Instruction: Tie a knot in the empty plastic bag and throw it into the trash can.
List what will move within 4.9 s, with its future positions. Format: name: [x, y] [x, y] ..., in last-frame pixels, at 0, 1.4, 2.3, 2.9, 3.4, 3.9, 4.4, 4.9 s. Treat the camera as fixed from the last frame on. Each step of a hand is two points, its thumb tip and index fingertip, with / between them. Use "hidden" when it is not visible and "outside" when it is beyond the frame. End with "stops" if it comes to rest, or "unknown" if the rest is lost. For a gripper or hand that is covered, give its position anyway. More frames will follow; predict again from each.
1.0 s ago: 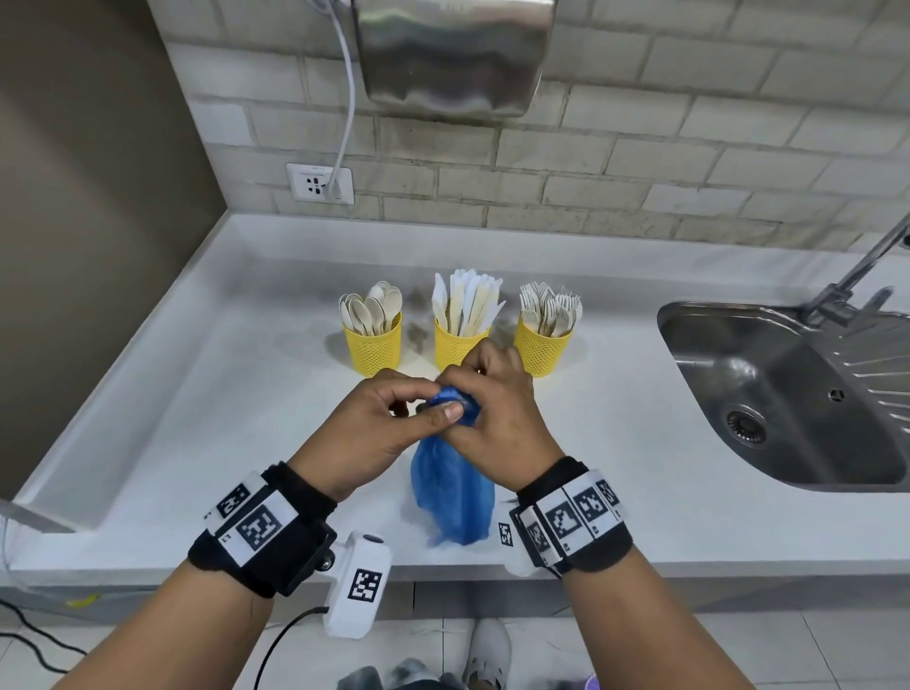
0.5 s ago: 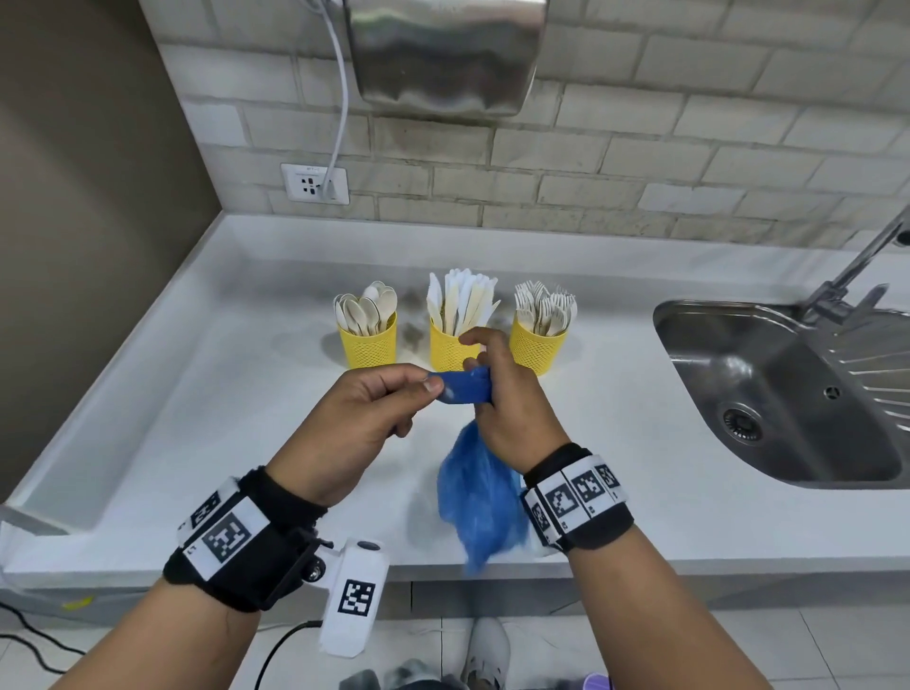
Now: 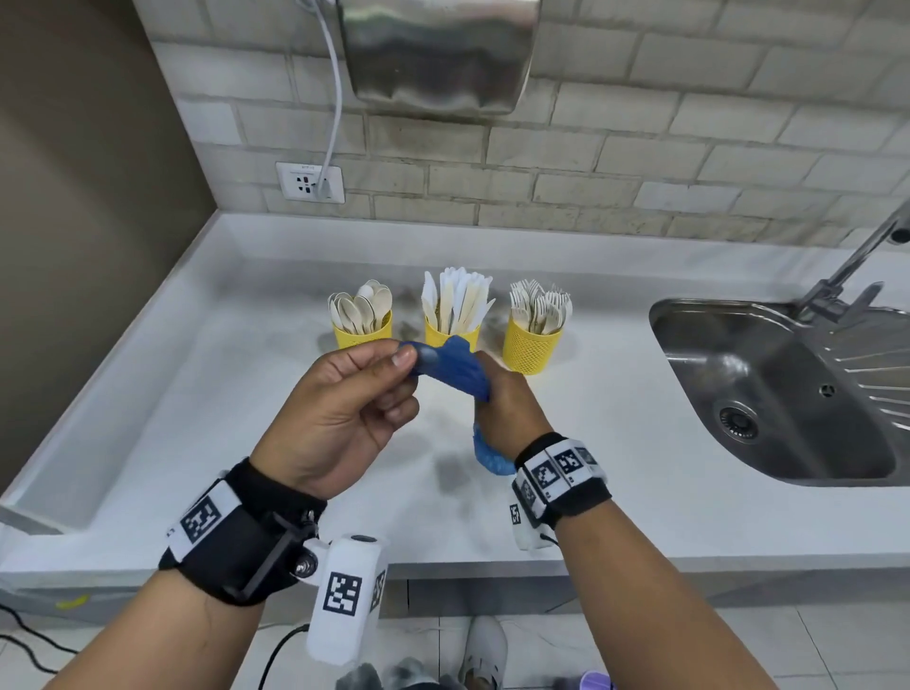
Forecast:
blue plastic bag: [458, 373] [451, 332] [435, 337] [410, 292] [405, 301] [448, 367] [419, 362] [422, 343]
left hand: [417, 363]/[432, 363] [453, 363]/[465, 374] [407, 344]/[432, 353] [413, 299]/[427, 279] [396, 298]/[414, 278] [435, 383]/[445, 389] [408, 364]/[423, 355] [416, 354]/[432, 341]
right hand: [488, 396]/[461, 375] [474, 294]/[467, 301] [467, 307]/[457, 315] [441, 309]/[435, 322] [429, 401]/[422, 394] [446, 289]/[455, 321] [412, 353]/[404, 362] [440, 369]/[436, 394]

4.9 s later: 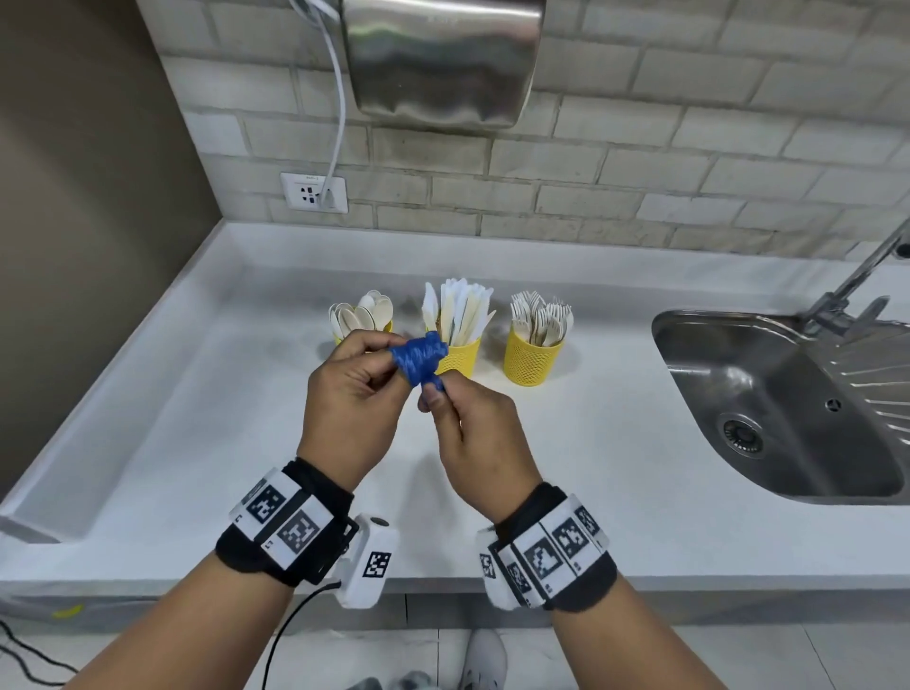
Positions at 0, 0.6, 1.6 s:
blue plastic bag: [419, 357] [431, 343] [440, 384]
left hand: [414, 367]/[429, 355] [434, 357]/[454, 355] [441, 392]/[419, 374]
right hand: [437, 384]/[433, 408] [454, 303]/[458, 320] [450, 345]/[451, 382]

